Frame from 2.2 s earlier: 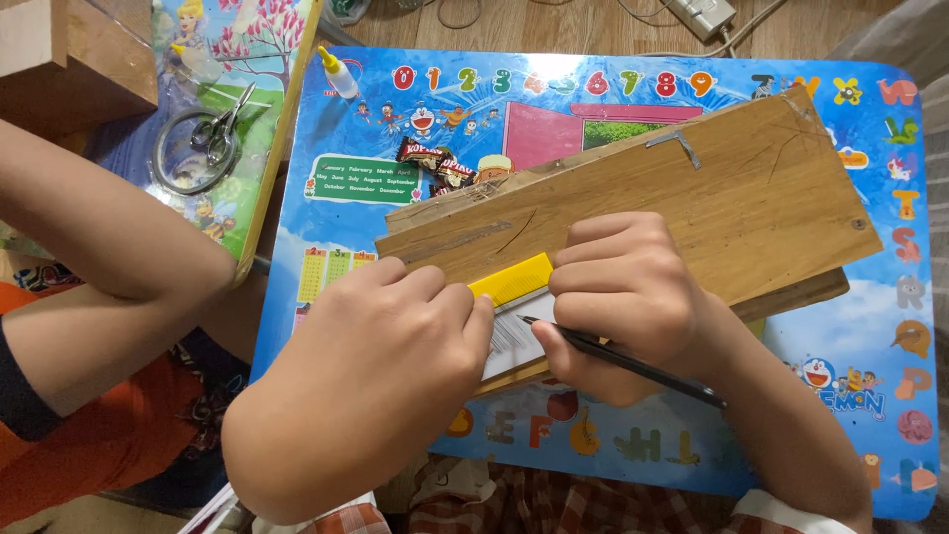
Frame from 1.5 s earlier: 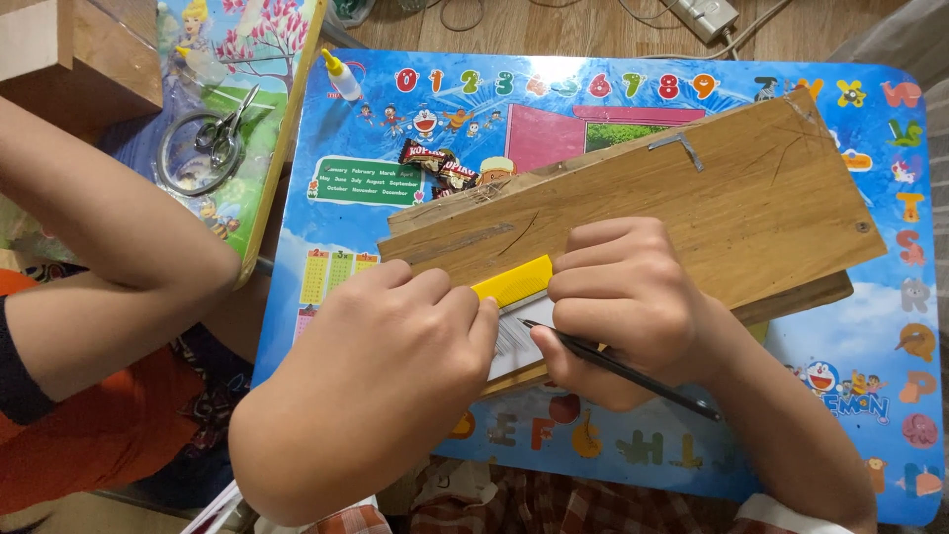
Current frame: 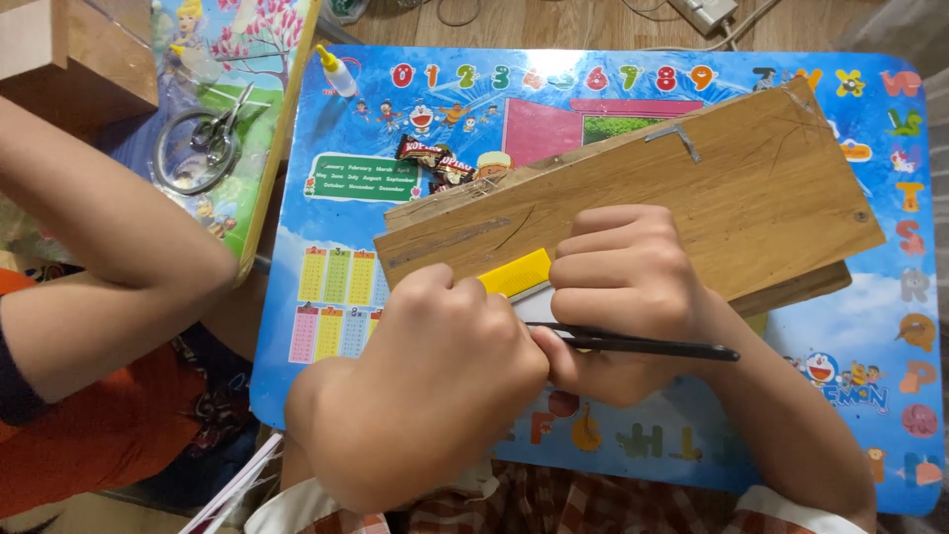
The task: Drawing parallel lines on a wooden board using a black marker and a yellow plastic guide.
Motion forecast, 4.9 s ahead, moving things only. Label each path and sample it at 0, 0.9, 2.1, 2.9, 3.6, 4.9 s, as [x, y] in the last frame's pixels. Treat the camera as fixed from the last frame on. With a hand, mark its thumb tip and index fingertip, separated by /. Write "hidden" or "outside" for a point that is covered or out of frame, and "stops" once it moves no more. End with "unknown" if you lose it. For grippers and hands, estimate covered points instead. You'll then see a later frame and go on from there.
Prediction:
black tweezers: [630, 343] [776, 333] [646, 210] [646, 212] [642, 217] [630, 233]
left hand: [513, 332]/[480, 396] [500, 319]/[450, 297] [487, 261]/[476, 284] [503, 251]/[484, 267] [504, 251]/[490, 253] [492, 259]/[493, 228]
right hand: [538, 328]/[614, 327] [649, 319]/[754, 316] [570, 213]/[627, 232] [569, 218]/[628, 242] [568, 220]/[625, 243] [553, 237]/[611, 259]

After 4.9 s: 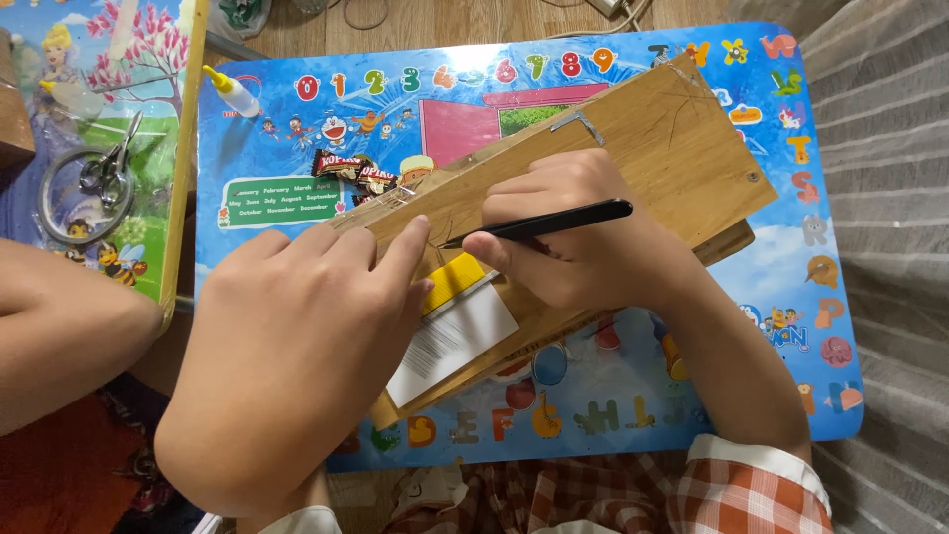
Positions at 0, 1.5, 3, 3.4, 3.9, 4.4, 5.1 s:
black tweezers: [541, 224] [556, 228] [534, 258] [524, 283] [514, 288] [502, 289] [515, 270]
left hand: [412, 269]/[409, 237] [394, 239]/[381, 267] [350, 247]/[341, 277] [341, 249]/[338, 280] [352, 243]/[356, 278] [366, 252]/[367, 289] [392, 300]/[396, 323]
right hand: [467, 239]/[530, 251] [474, 250]/[547, 252] [447, 255]/[523, 270] [449, 253]/[527, 276] [445, 256]/[520, 285] [436, 258]/[514, 280] [446, 245]/[523, 275]

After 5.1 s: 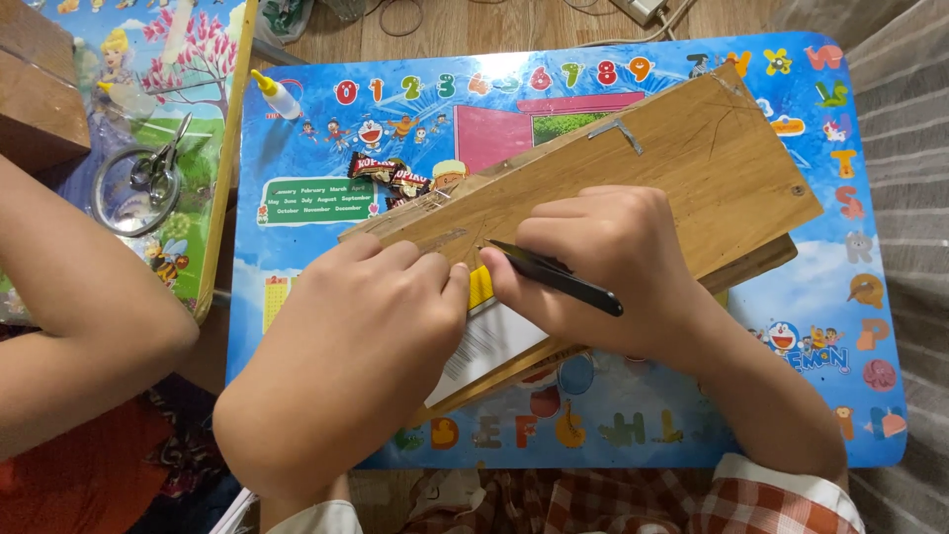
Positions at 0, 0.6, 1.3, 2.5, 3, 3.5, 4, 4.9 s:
black tweezers: [552, 276] [594, 218] [617, 195] [601, 184] [599, 184] [601, 181] [606, 189] [614, 188]
left hand: [427, 301]/[430, 324] [420, 293]/[427, 307] [422, 287]/[419, 321] [412, 288]/[414, 306] [438, 279]/[441, 285] [451, 290]/[478, 269] [442, 295]/[488, 259] [443, 302]/[499, 246]
right hand: [484, 248]/[560, 282] [508, 217]/[572, 248] [528, 238]/[530, 195] [521, 223]/[531, 212] [518, 215]/[524, 211] [518, 214]/[526, 208] [529, 224]/[539, 215] [535, 218]/[548, 217]

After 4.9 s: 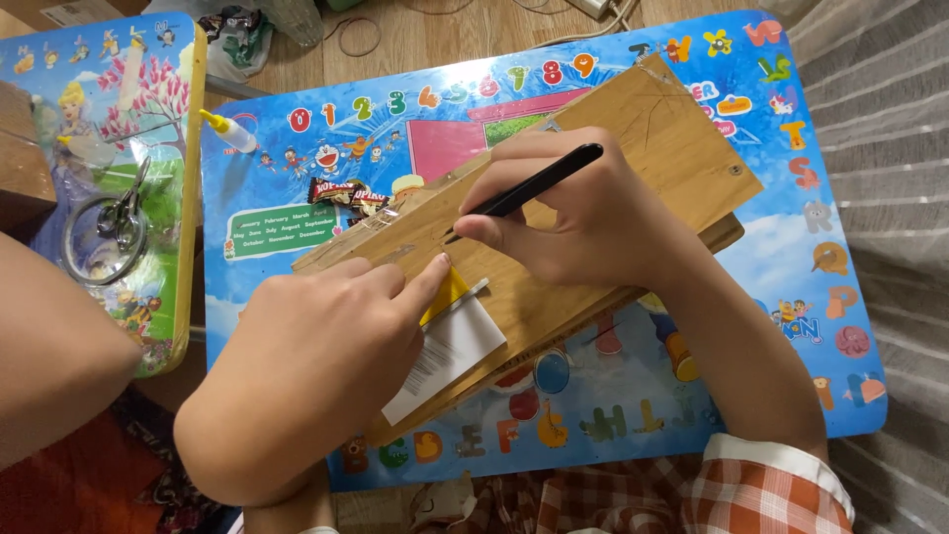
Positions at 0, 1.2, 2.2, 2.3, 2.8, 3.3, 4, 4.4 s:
black tweezers: [526, 191] [548, 169] [546, 156] [545, 158] [538, 166] [539, 171] [525, 265] [512, 264]
left hand: [390, 318]/[438, 258] [373, 319]/[383, 310] [388, 338]/[401, 310] [379, 334]/[396, 305] [392, 337]/[410, 297] [391, 336]/[401, 317] [397, 375]/[400, 376] [384, 371]/[388, 370]
right hand: [453, 229]/[470, 226] [465, 214]/[483, 214] [488, 204]/[565, 228] [487, 204]/[566, 229] [490, 200]/[563, 237] [492, 207]/[563, 243] [461, 273]/[535, 314] [455, 270]/[522, 309]

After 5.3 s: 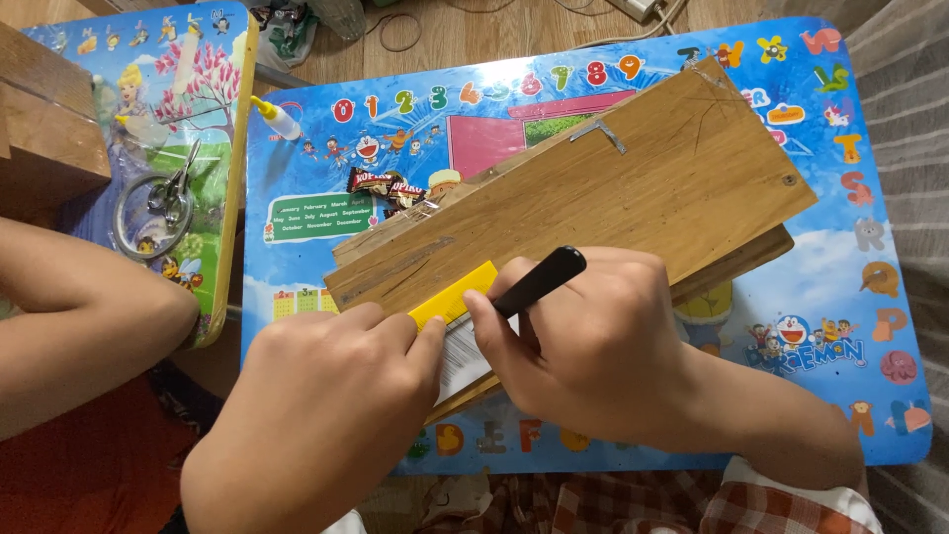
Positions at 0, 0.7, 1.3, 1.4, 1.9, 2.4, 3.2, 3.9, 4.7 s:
black tweezers: [522, 291] [510, 293] [503, 294] [502, 295] [672, 272] [764, 191] [540, 300] [527, 270] [511, 299]
left hand: [405, 358]/[403, 378] [403, 359]/[407, 368] [419, 361]/[440, 336] [422, 366]/[444, 335] [457, 324]/[472, 356] [471, 345]/[426, 369] [440, 399]/[491, 348] [462, 394]/[468, 382] [465, 415]/[457, 425]
right hand: [470, 300]/[529, 330] [462, 296]/[529, 332] [461, 297]/[535, 334] [460, 296]/[539, 338] [555, 261]/[604, 298] [648, 191]/[690, 219] [487, 327]/[512, 314] [483, 312]/[505, 307] [469, 313]/[543, 331]

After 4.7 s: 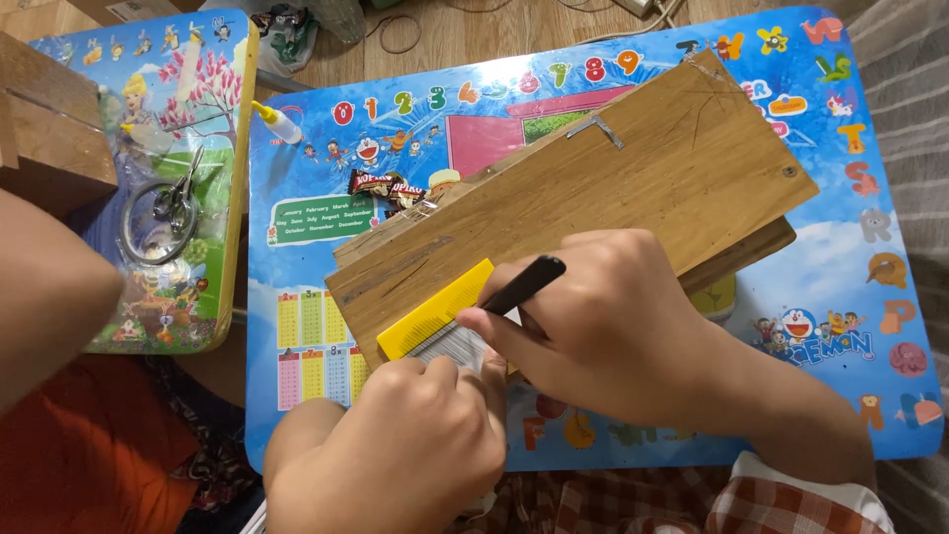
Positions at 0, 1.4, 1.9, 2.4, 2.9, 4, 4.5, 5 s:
black tweezers: [504, 298] [690, 171] [716, 216] [665, 217] [669, 244] [820, 309] [931, 48] hidden
left hand: [463, 415]/[456, 425] [465, 310]/[423, 350] [502, 349]/[453, 353] [534, 347]/[559, 307] [602, 348]/[619, 258] [595, 314]/[572, 188] [353, 260]/[250, 120] [278, 245]/[209, 197]
right hand: [462, 313]/[536, 329] [584, 234]/[618, 236] [642, 205]/[722, 239] [627, 204]/[718, 243] [639, 200]/[689, 254] [792, 212]/[826, 238] outside/[854, 53] outside/[877, 3]

